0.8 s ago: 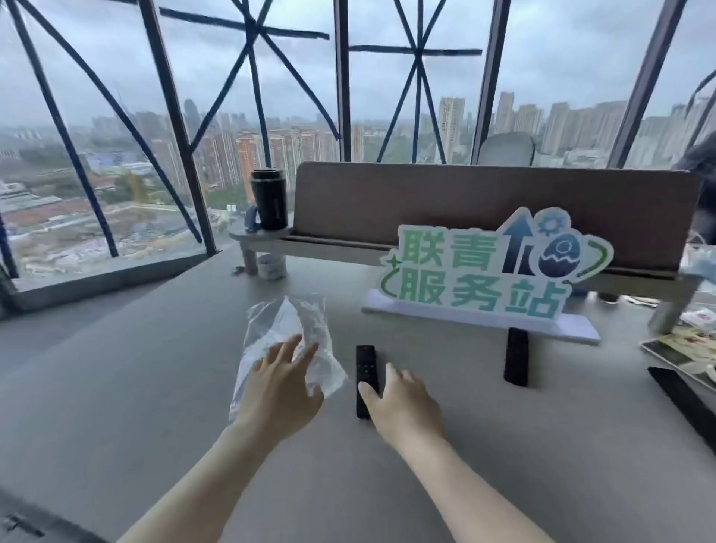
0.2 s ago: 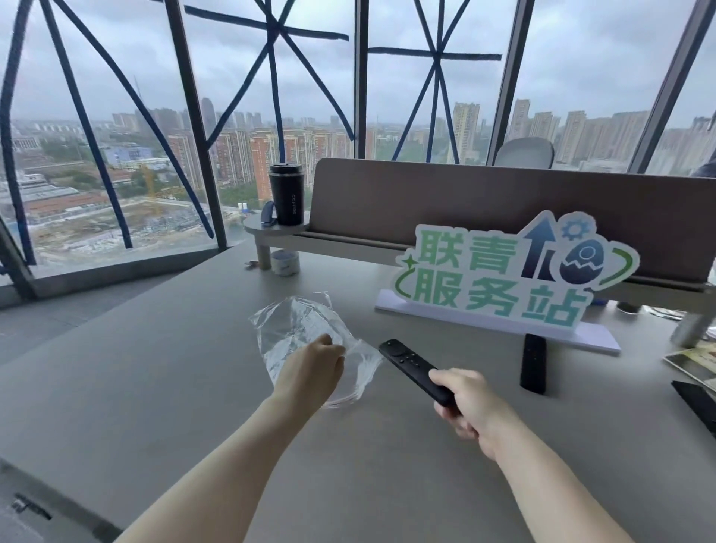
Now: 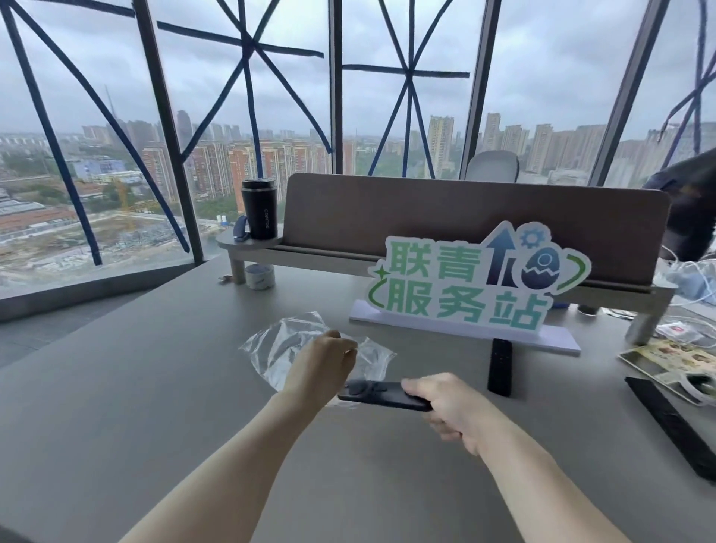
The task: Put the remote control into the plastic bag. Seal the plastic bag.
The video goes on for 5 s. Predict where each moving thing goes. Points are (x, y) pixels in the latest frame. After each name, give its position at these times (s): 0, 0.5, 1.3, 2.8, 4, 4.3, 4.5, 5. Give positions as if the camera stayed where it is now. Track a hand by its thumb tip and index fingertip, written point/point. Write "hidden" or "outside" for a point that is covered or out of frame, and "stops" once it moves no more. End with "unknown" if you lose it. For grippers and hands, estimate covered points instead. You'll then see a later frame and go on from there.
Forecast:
clear plastic zip bag: (313, 356) (366, 358) (396, 370) (395, 390) (514, 420) (520, 427) (549, 424) (554, 419)
short black remote with buttons: (388, 395) (350, 360) (376, 370) hidden hidden hidden hidden hidden
short black remote: (500, 367) (505, 363) (423, 395) hidden hidden hidden hidden hidden
long black remote: (673, 428) (673, 428) (673, 428) (409, 392) (550, 493) (550, 476) (569, 486) (560, 496)
left hand: (347, 352)/(345, 366) (411, 346)/(415, 351) (445, 338)/(444, 345) (434, 382)/(442, 375) (421, 300)/(427, 297) (469, 306)/(472, 291) (484, 293)/(485, 275) (500, 288)/(500, 285)
right hand: (404, 387)/(420, 400) (504, 361)/(521, 379) (465, 388)/(454, 400) (481, 406)/(483, 399) (596, 282)/(568, 275) (497, 300)/(499, 263) (500, 293)/(510, 295) (510, 287)/(520, 298)

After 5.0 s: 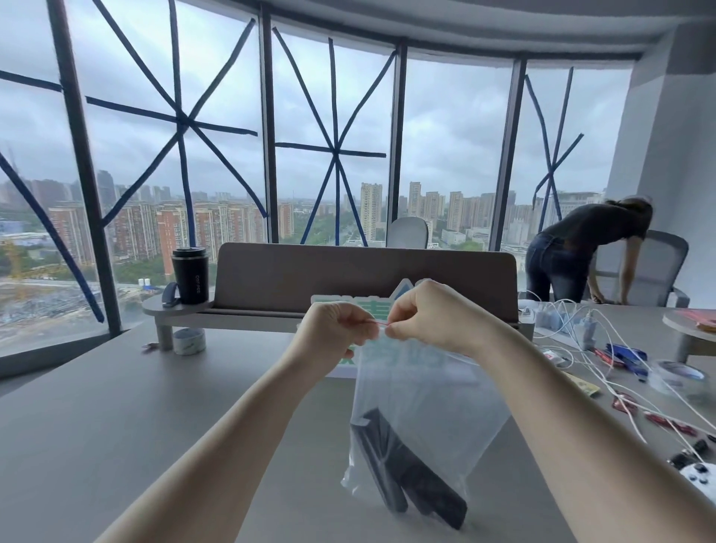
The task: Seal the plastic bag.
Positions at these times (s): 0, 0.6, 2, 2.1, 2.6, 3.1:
clear plastic zip bag: (416, 423) (414, 421) (328, 393) (311, 396) (222, 323) (200, 400)
long black remote: (423, 481) (419, 480) (337, 452) (319, 447) (222, 341) (198, 375)
left hand: (379, 331)/(379, 329) (372, 328)/(376, 331) (265, 307)/(270, 310) (252, 312)/(256, 313) (166, 291)/(167, 286) (133, 406)/(143, 399)
right hand: (384, 330)/(392, 338) (379, 316)/(386, 324) (387, 308)/(404, 320) (368, 306)/(386, 317) (257, 290)/(266, 302) (235, 397)/(237, 407)

